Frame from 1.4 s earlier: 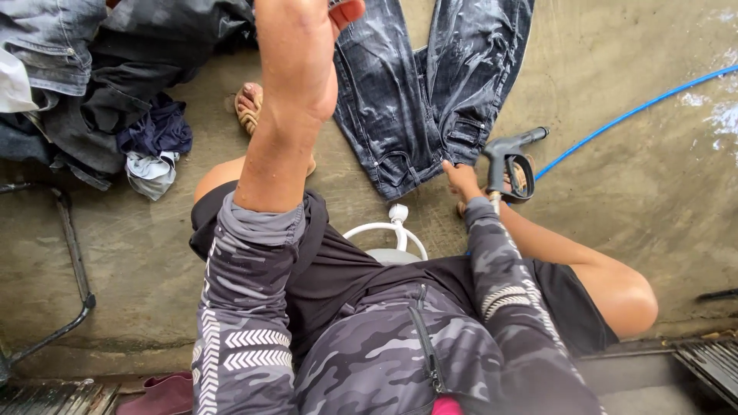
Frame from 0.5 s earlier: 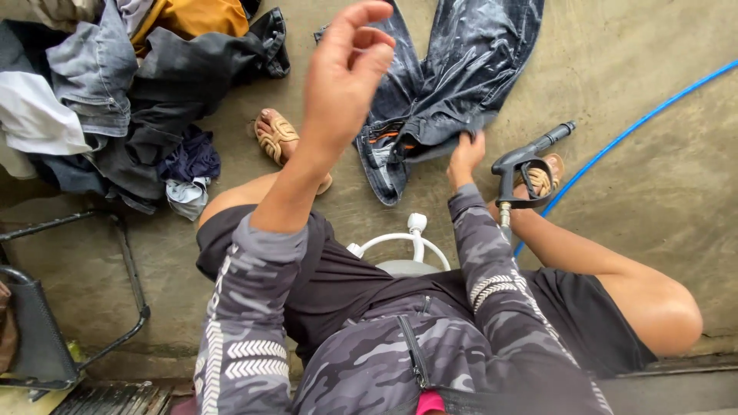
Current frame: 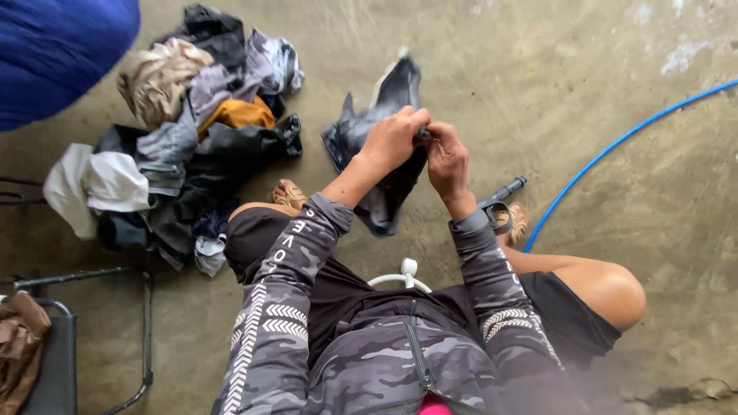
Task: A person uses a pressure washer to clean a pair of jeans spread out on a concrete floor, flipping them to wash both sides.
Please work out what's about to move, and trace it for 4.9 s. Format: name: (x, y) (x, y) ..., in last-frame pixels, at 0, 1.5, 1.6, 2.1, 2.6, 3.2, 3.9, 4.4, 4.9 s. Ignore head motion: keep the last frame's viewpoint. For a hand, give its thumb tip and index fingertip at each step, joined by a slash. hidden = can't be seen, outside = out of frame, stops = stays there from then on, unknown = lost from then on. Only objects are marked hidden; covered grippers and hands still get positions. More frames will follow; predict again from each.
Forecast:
dark denim jean shorts: (383, 144) (428, 141) (426, 139) (436, 83) (402, 133) stops
black pressure washer gun: (496, 205) (496, 205) (496, 205) (496, 205) (492, 202) (498, 188) (525, 201) (518, 228) (513, 212)
left hand: (424, 144)/(425, 124) (295, 92)/(312, 69) (300, 86)/(323, 67) (304, 127)/(319, 104) (330, 163)/(334, 143) (341, 157)/(345, 134) stops
right hand: (424, 139)/(430, 129) (566, 105)/(564, 88) (556, 97)/(552, 77) (565, 159)/(562, 133) (466, 210)/(480, 201) (486, 205)/(502, 187) (525, 233)/(535, 200) (520, 249)/(529, 227) (515, 244)/(524, 222)

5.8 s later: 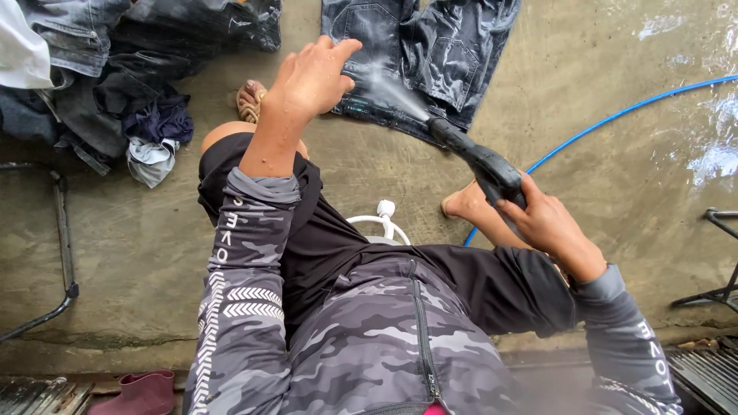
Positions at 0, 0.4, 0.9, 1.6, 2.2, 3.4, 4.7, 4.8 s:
dark denim jean shorts: (415, 60) (415, 60) (415, 60) (415, 60) (415, 60) (415, 60) (408, 37) (407, 38)
black pressure washer gun: (490, 167) (491, 155) (487, 142) (483, 135) (455, 167) (545, 193) (568, 162) (567, 159)
left hand: (344, 78)/(356, 46) (345, 79)/(356, 44) (346, 79)/(358, 45) (348, 79)/(359, 47) (345, 79)/(357, 43) (412, 80)/(418, 61) (441, 129)/(446, 128) (441, 136)/(445, 135)
right hand: (501, 204)/(509, 172) (499, 192)/(509, 162) (496, 179)/(508, 150) (486, 166)/(500, 143) (469, 195)/(476, 173) (545, 221)/(560, 216) (569, 185)/(564, 195) (568, 181)/(564, 190)

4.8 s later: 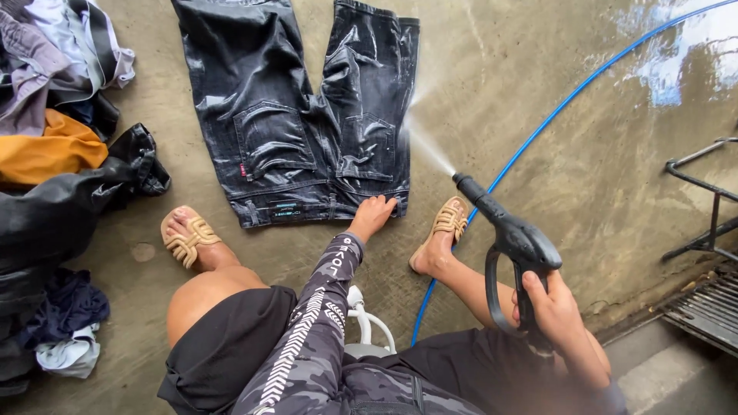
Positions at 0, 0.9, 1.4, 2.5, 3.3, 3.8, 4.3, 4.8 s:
dark denim jean shorts: (314, 121) (333, 157) (329, 160) (331, 156) (339, 161) (336, 167) (332, 171) (328, 174)
black pressure washer gun: (519, 242) (507, 256) (485, 270) (472, 263) (490, 236) (480, 263) (451, 312) (439, 315)
left hand: (385, 206)/(389, 205) (393, 236)/(392, 234) (385, 238)/(390, 225) (377, 217)/(378, 220) (380, 229)/(381, 231) (366, 239)/(379, 225) (341, 244)/(355, 223) (315, 253)/(335, 235)
right hand: (528, 273)/(528, 279) (511, 292)/(507, 301) (497, 306)/(488, 330) (485, 300)/(481, 302) (501, 271)/(498, 277) (490, 302)/(483, 314) (460, 351)/(457, 352) (452, 357)/(451, 367)

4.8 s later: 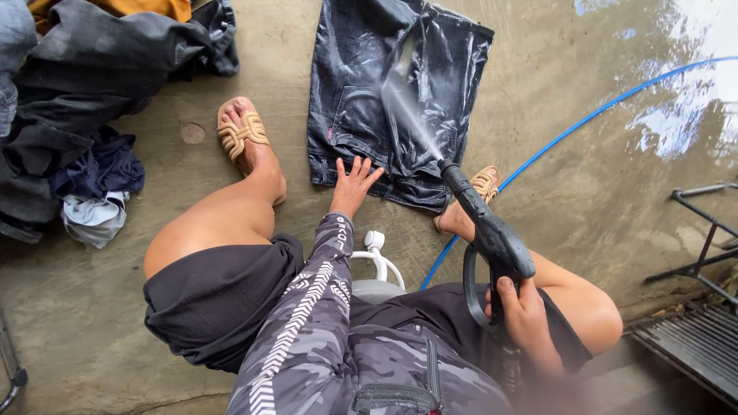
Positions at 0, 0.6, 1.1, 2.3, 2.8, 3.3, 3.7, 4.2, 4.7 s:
dark denim jean shorts: (392, 106) (400, 115) (400, 122) (399, 159) (399, 159) (399, 159) (399, 159) (390, 112) (394, 112)
black pressure washer gun: (496, 240) (487, 237) (493, 267) (473, 262) (503, 238) (524, 235) (545, 202) (510, 190) (512, 174)
left hand: (357, 181)/(383, 167) (370, 185)/(373, 184) (377, 188)/(377, 195) unknown
right hand: (503, 277)/(496, 289) (498, 269)/(496, 262) (500, 295)/(505, 302) (485, 296)/(483, 297) (511, 270)/(508, 263) (531, 261)/(528, 248) (552, 228)/(544, 223) (515, 224)/(515, 232) (518, 212)/(517, 222)

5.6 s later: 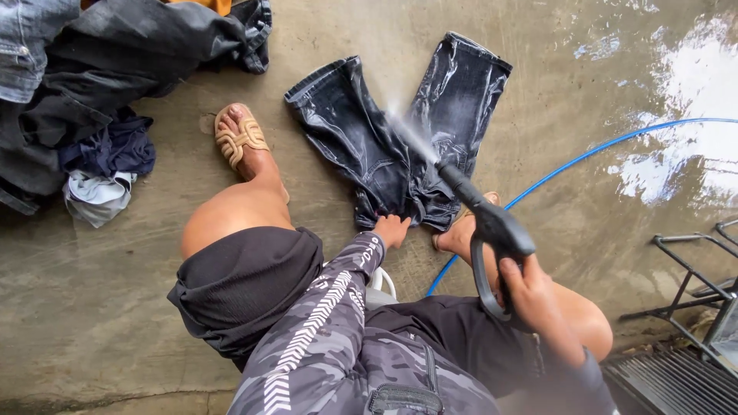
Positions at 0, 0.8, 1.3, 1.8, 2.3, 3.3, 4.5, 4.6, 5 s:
black pressure washer gun: (496, 228) (445, 242) (435, 262) (443, 256) (500, 251) (467, 243) (488, 198) (489, 199) (475, 204)
left hand: (391, 241)/(410, 217) (388, 213)/(386, 216) (383, 225)/(378, 224) (363, 202)/(341, 190) (408, 214)/(391, 181) (392, 210)/(396, 202) (318, 116)/(303, 101) (311, 103)/(290, 81) (317, 133)/(311, 132)
right hand: (504, 257)/(510, 261) (452, 274)/(461, 284) (438, 292)/(448, 294) (452, 288)/(462, 293) (508, 290)/(515, 295) (476, 280)/(488, 285) (497, 233)/(501, 235) (501, 234)/(500, 241) (485, 238)/(488, 251)

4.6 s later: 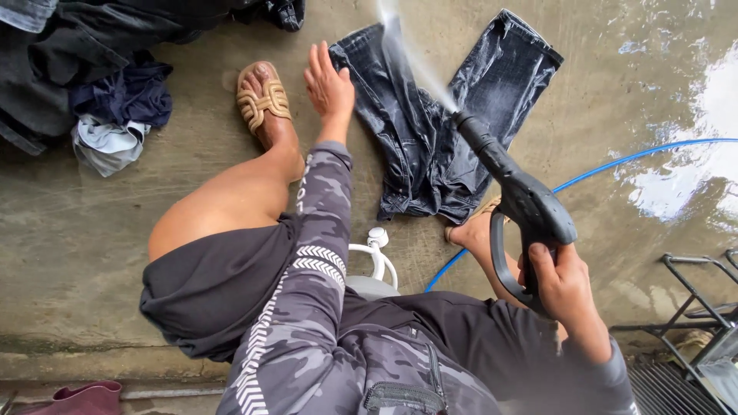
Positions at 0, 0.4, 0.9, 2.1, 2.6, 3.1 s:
dark denim jean shorts: (438, 129) (438, 129) (438, 129) (497, 155) outside outside
black pressure washer gun: (530, 207) (514, 210) (521, 221) (584, 254) (553, 248) (530, 220)
left hand: (345, 71)/(326, 44) (347, 106)/(341, 104) (390, 120)/(391, 113) (483, 162)/(503, 151) outside outside
right hand: (539, 247)/(534, 253) (520, 248)/(519, 261) (527, 254)/(533, 263) (573, 267)/(592, 251) (540, 264)/(559, 237) (521, 231)/(537, 205)

